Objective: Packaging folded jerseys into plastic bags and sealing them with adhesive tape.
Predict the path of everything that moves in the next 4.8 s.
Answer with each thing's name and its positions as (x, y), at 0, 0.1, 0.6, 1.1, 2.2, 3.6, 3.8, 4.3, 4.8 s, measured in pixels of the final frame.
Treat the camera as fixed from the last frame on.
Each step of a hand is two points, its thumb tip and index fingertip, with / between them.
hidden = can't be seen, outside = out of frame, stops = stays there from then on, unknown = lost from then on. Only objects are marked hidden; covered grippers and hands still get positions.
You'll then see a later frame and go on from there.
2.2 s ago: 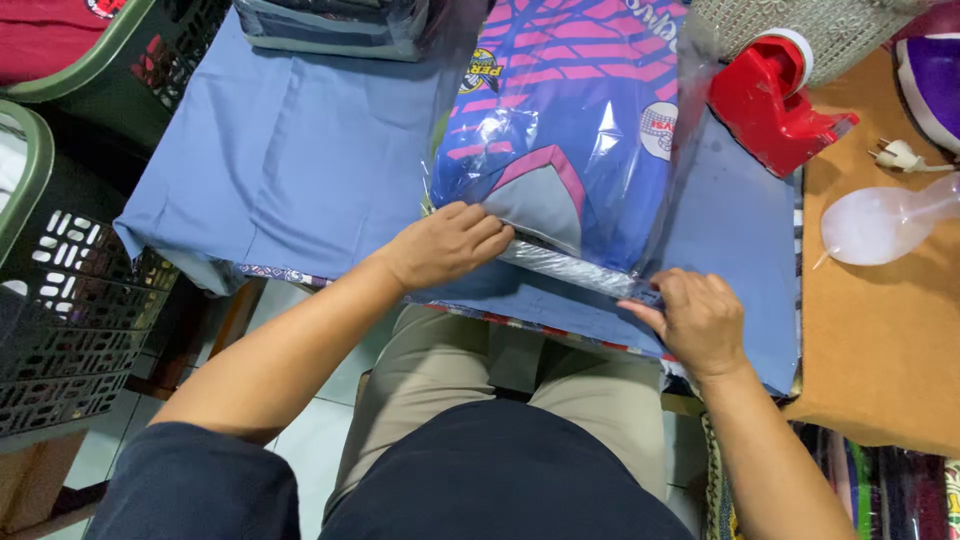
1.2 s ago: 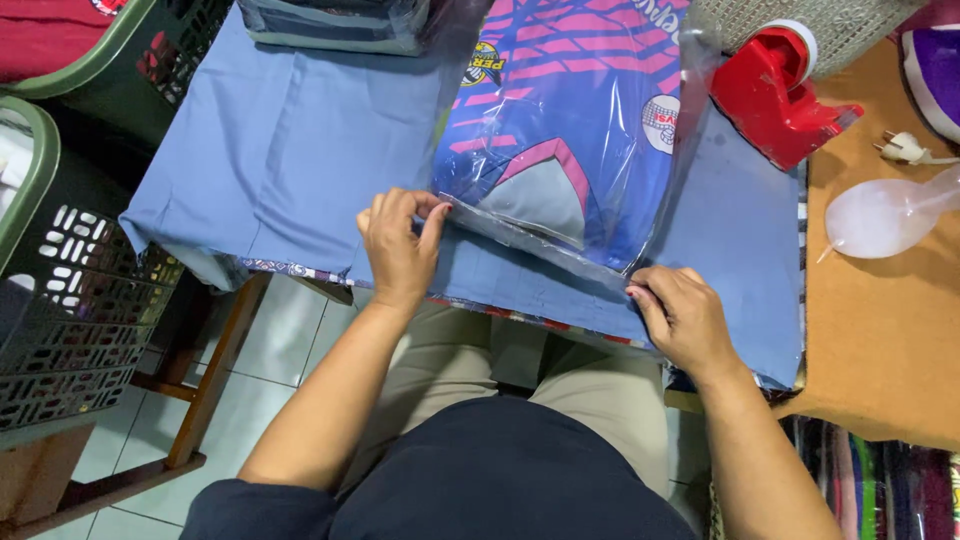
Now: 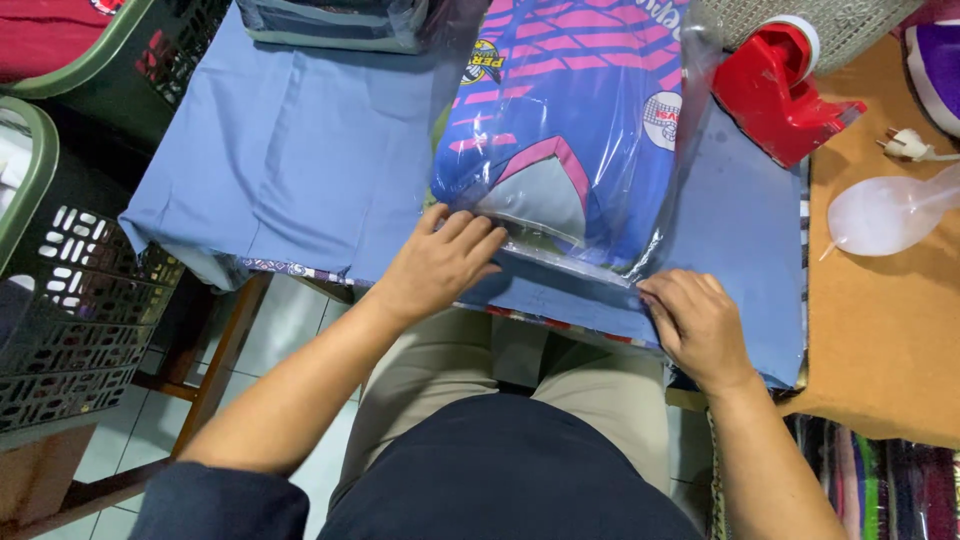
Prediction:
left hand: (495, 270)/(499, 232) (500, 263)/(500, 235) (490, 237)/(489, 234) (456, 224)/(453, 206) (437, 252)/(421, 243) (442, 243)/(435, 226) (506, 286)/(521, 242) (486, 259)/(491, 252) (515, 266)/(510, 244)
right hand: (644, 299)/(644, 287) (649, 298)/(646, 288) (631, 297)/(656, 285) (634, 287)/(662, 280) (623, 305)/(634, 285) (639, 308)/(649, 284) (623, 311)/(640, 278) (635, 316)/(656, 289) (656, 286)/(671, 260)

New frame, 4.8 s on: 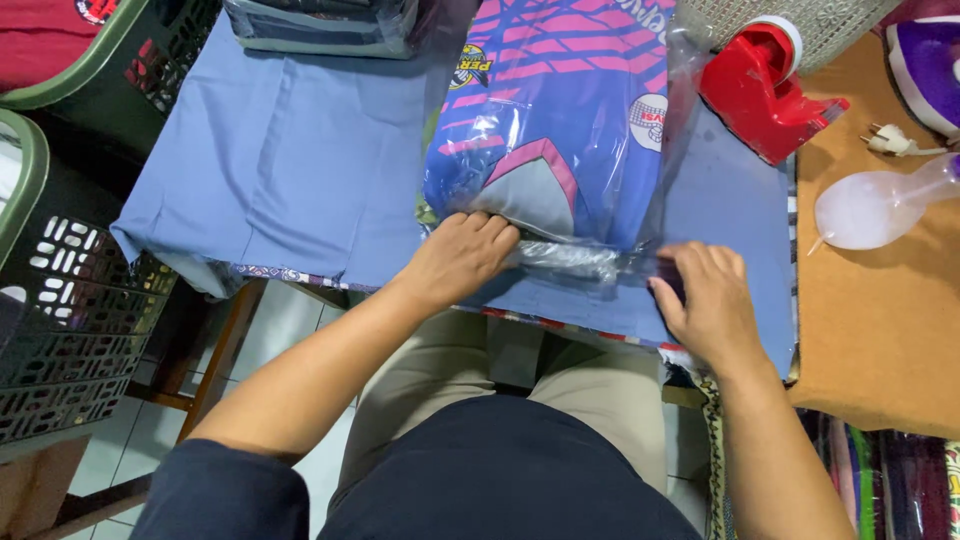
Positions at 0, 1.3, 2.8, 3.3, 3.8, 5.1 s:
folded jerseys in clear plastic bag: (550, 111) (573, 83) (570, 82) (575, 75) (571, 67) (550, 107)
clear plastic ruler: (550, 260) (588, 314) (744, 211) (731, 216) stops
left hand: (511, 264)/(505, 243) (501, 300)/(497, 260) (463, 190)/(442, 168) (443, 204)/(428, 149) (491, 169)/(458, 90) outside
right hand: (650, 281)/(663, 255) (639, 334)/(641, 315) (771, 282)/(788, 277) (650, 222)/(672, 194) (669, 164)/(677, 141) outside/(658, 10)

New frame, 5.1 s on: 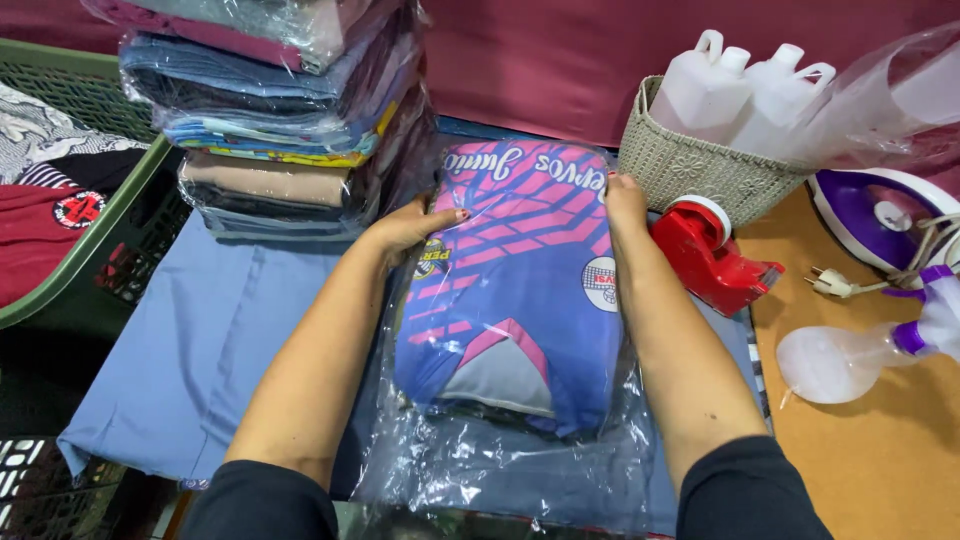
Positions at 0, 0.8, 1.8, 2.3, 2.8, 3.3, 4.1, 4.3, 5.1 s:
left hand: (465, 216)/(448, 193) (445, 200)/(435, 209) (456, 260)/(441, 225) (420, 318)/(383, 284) (454, 387)/(447, 352) (432, 395)/(419, 369) (388, 400)/(349, 306) (507, 404)/(497, 303) (489, 428)/(528, 338)
right hand: (610, 173)/(602, 184) (619, 165)/(599, 175) (584, 194)/(584, 210) (642, 258)/(610, 282) (573, 364)/(575, 346) (554, 417)/(569, 394) (558, 423)/(567, 413) (560, 422)/(566, 412) (583, 210)/(574, 205)

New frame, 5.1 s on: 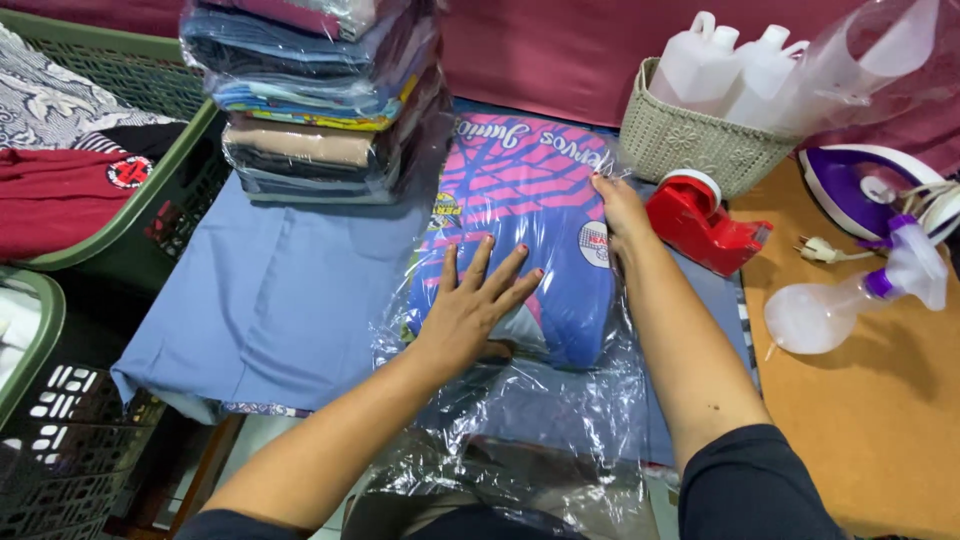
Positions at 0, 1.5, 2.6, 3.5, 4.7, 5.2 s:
folded jerseys in clear plastic bag: (519, 234) (528, 252) (537, 263) (525, 220) (539, 263) (523, 256)
left hand: (502, 358)/(541, 271) (439, 329)/(440, 328) (418, 151)/(462, 174) (473, 271)/(464, 235) (415, 167)/(419, 169) (437, 265)/(405, 246)
right hand: (591, 174)/(583, 171) (586, 356)/(607, 305) (595, 140)/(575, 150) (590, 226)/(587, 225) (641, 233)/(628, 226) (590, 302)/(606, 237)

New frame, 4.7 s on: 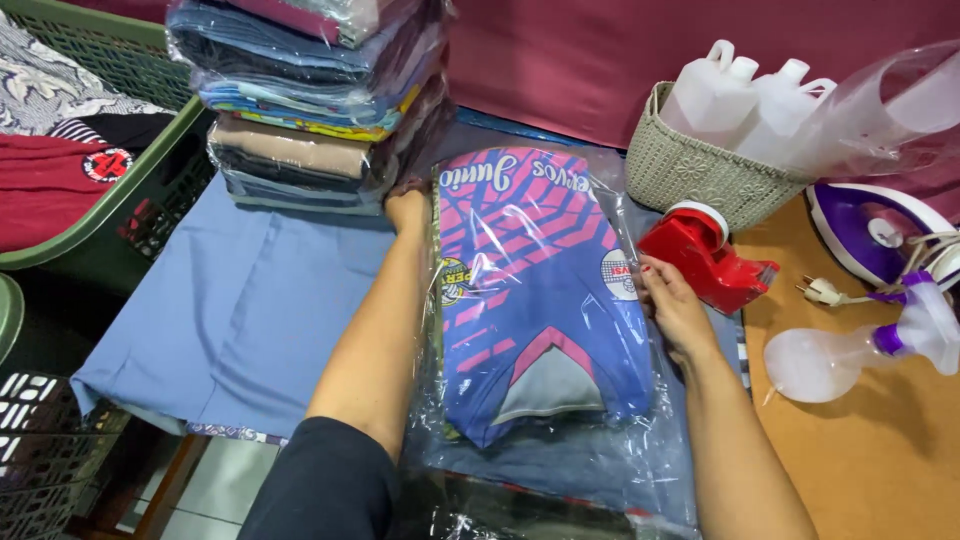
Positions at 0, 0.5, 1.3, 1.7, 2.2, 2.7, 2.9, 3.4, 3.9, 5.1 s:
folded jerseys in clear plastic bag: (540, 291) (526, 290) (528, 245) (529, 261) (531, 268) (535, 278) (532, 294) (529, 303) (531, 298) (541, 278)
left hand: (418, 182)/(421, 184) (437, 295)/(403, 269) (456, 340)/(437, 296) (426, 397)/(412, 347) (358, 478)/(363, 450) (354, 500)/(350, 494) (354, 498)/(350, 510) outside (447, 483)/(470, 462) (467, 462)/(514, 424)
right hand: (649, 272)/(635, 262) (595, 345)/(614, 277) (570, 364)/(576, 359) (591, 403)/(600, 389) (660, 500)/(664, 490) (658, 521)/(695, 490) (485, 507)/(485, 449) (449, 529)/(438, 483) outside (512, 473)/(509, 423)

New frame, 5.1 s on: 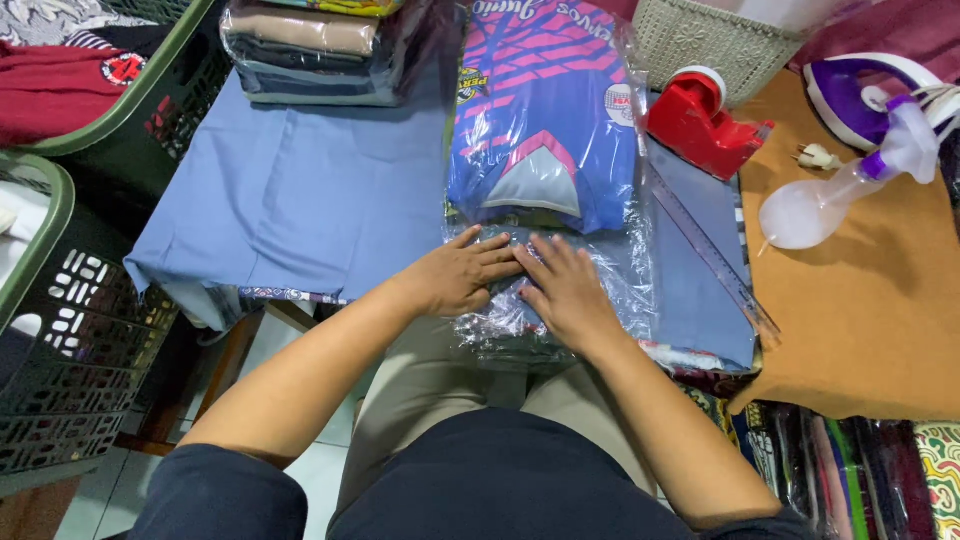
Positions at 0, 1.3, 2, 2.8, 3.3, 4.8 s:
clear plastic ruler: (710, 249) (710, 249) (710, 249) (710, 249) (710, 249) (539, 286)
left hand: (482, 295)/(522, 261) (563, 303)/(594, 257) (556, 286)/(584, 261) (420, 250)/(446, 246) (489, 343)/(518, 305) (493, 350)/(531, 321)
right hand: (522, 291)/(518, 247) (556, 320)/(560, 319) (553, 327)/(551, 318) (547, 362)/(543, 296) (544, 354)/(524, 316) (558, 305)/(552, 285)

